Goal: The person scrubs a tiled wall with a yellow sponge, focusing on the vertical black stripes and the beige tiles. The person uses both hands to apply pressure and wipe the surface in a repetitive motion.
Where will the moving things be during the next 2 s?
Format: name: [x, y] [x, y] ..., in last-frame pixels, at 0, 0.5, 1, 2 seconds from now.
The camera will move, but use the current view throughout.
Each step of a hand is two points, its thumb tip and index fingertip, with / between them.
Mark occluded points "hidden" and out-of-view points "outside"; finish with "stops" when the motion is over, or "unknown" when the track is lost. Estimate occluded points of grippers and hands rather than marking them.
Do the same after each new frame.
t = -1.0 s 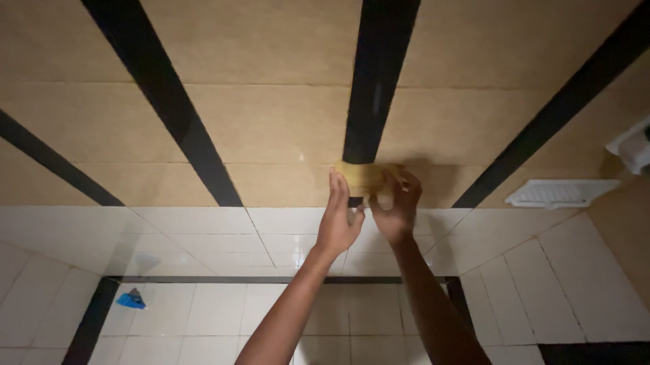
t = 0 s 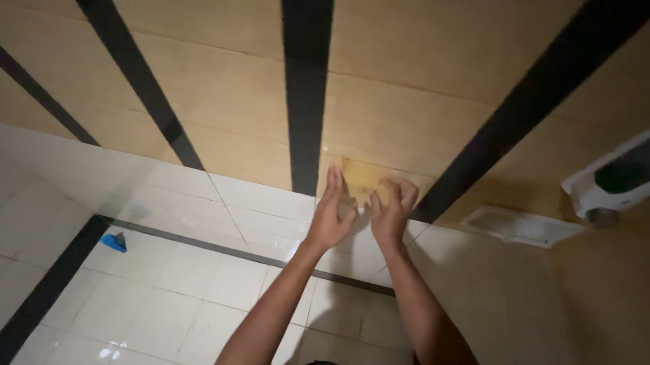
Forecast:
yellow sponge: [364, 179] [355, 191] [417, 183] [425, 207]
left hand: [354, 210]/[334, 165] [346, 222]/[332, 187] [401, 217]/[391, 167] [403, 238]/[401, 194]
right hand: [372, 196]/[382, 181] [367, 209]/[372, 193] [424, 198]/[435, 186] [432, 219]/[440, 209]

